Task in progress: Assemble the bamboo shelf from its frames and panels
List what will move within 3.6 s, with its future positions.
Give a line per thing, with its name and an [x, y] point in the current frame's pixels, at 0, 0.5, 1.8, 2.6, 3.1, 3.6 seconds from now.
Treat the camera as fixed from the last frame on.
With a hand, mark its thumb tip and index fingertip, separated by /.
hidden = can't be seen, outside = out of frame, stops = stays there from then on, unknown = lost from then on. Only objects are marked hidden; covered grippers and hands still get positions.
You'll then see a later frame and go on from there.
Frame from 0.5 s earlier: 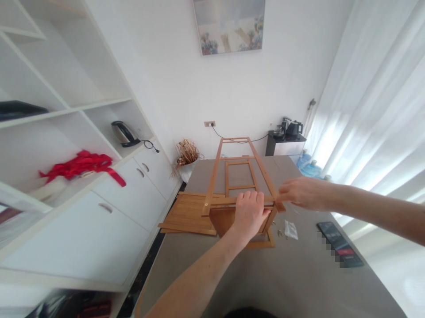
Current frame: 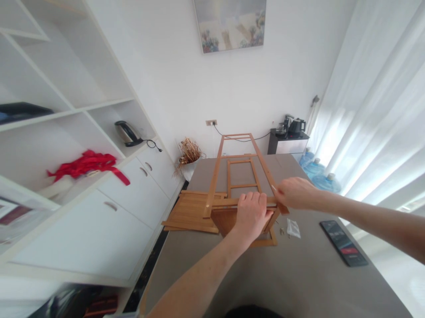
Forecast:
small metal hex key: [275, 188] hidden hidden [282, 191] [298, 219] [297, 218]
left hand: [272, 212]/[265, 202] [270, 210]/[264, 200] [270, 210]/[264, 201] [269, 206]/[262, 196] [268, 198]/[259, 187] [229, 195]/[220, 186]
right hand: [279, 194]/[287, 201] [282, 197]/[286, 202] [290, 198]/[290, 203] [287, 190]/[281, 192] [292, 218]/[290, 220] [288, 216]/[289, 218]

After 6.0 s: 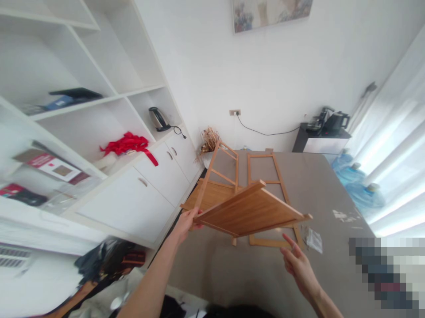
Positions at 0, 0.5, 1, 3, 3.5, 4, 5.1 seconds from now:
bamboo side frame with attached shelf panel: [239, 209] [229, 210] [220, 215] [221, 231] [220, 215] [218, 234] [245, 205]
small metal hex key: [290, 249] [275, 222] [259, 222] [272, 220] [254, 223] [260, 232] hidden
left hand: [200, 208]/[202, 212] [209, 227]/[211, 228] unknown
right hand: [282, 248]/[283, 236] [264, 222]/[268, 212] [254, 225]/[253, 223] [269, 226]/[265, 220] [249, 225]/[253, 231] [251, 237]/[251, 241] [254, 232]/[260, 240]

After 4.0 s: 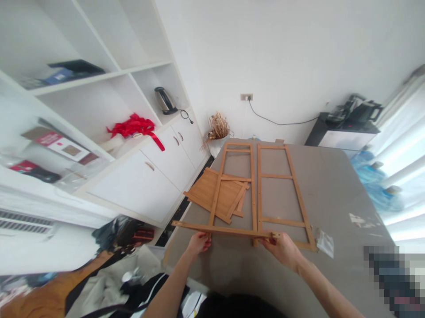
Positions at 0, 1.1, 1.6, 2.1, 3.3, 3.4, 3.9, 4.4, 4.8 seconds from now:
bamboo side frame with attached shelf panel: [226, 231] [260, 206] [289, 214] [313, 240] [336, 267] [334, 259] [320, 246] [285, 209] [305, 242]
left hand: [211, 236]/[209, 236] [240, 192]/[239, 188] [289, 185]/[286, 184] [355, 210]/[344, 211] [396, 233]/[380, 233] [396, 227]/[378, 226] [380, 212]/[364, 212] [365, 237]/[360, 223] [337, 232]/[341, 210]
right hand: [263, 240]/[262, 244] [265, 234]/[271, 242] [252, 231]/[248, 236] [258, 238]/[259, 248] [357, 263]/[367, 271] [355, 255]/[365, 263] [336, 239]/[348, 247] [327, 250]/[339, 258] [330, 253]/[337, 259]

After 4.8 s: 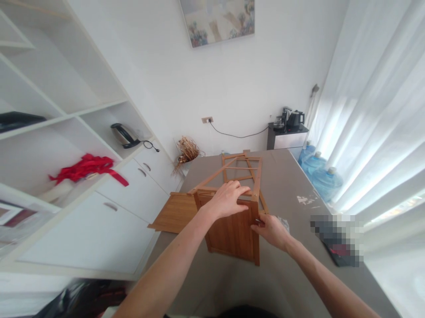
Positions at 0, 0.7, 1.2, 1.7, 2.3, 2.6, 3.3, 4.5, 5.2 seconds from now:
bamboo side frame with attached shelf panel: [232, 223] [227, 239] [222, 242] [221, 241] [223, 242] stops
small metal hex key: hidden [266, 200] [254, 203] [258, 200] [256, 205] [255, 206] hidden [254, 206] [256, 205]
left hand: [247, 208]/[249, 192] [249, 224]/[250, 204] [245, 226]/[246, 207] [245, 226]/[245, 208] [246, 226]/[247, 208] [246, 226]/[247, 208] [248, 226]/[249, 209] [248, 225]/[250, 206] [248, 226]/[249, 206]
right hand: [254, 227]/[259, 230] [269, 202]/[268, 206] [258, 200]/[257, 206] [262, 202]/[254, 201] [259, 204]/[264, 211] [258, 204]/[267, 212] [258, 214]/[265, 212] [259, 204]/[263, 209] [262, 204]/[258, 210]

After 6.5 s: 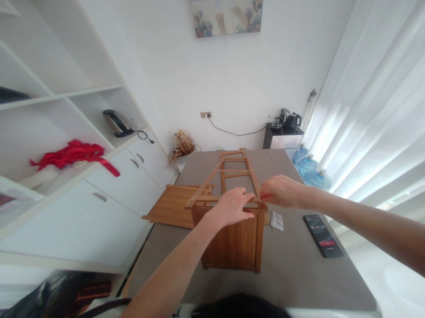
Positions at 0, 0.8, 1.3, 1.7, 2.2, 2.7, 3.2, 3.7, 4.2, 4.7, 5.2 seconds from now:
bamboo side frame with attached shelf panel: [232, 230] [228, 223] [232, 226] [211, 210] [208, 220] [206, 227] [204, 223] [205, 222] stops
small metal hex key: [262, 198] [282, 208] [275, 204] [280, 201] [277, 232] [275, 238] [274, 245] [262, 234] [254, 216] [254, 210] [253, 204]
left hand: [254, 217]/[254, 201] [250, 209]/[251, 193] [252, 212]/[253, 194] [254, 220]/[257, 203] [255, 229]/[257, 212] [254, 236]/[255, 222] [250, 233]/[250, 219] [249, 232]/[249, 219] [247, 226]/[249, 213] [246, 223]/[247, 222] [247, 226]/[248, 216]
right hand: [266, 199]/[266, 204] [272, 202]/[271, 204] [271, 193]/[273, 195] [272, 190]/[270, 192] [275, 218]/[281, 228] [276, 237]/[273, 244] [266, 227]/[263, 227] [254, 223]/[257, 225] [251, 204]/[251, 200] [233, 216]/[228, 207] [253, 212]/[247, 211]

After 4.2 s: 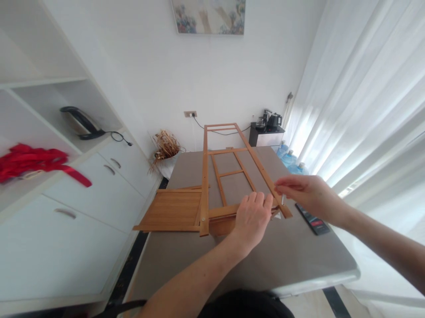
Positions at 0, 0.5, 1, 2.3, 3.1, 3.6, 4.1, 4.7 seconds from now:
small metal hex key: [282, 199] [282, 193] [282, 188] [286, 204] [291, 198] [288, 194] [285, 196] [283, 196]
left hand: [270, 211]/[270, 200] [267, 209]/[268, 209] [270, 211]/[269, 203] stops
right hand: [279, 189]/[275, 187] [267, 201]/[258, 195] [285, 195]/[275, 196] [293, 205]/[301, 213] [293, 191]/[287, 196] [290, 197]/[286, 202] [288, 200]/[294, 211] [287, 197]/[285, 197]

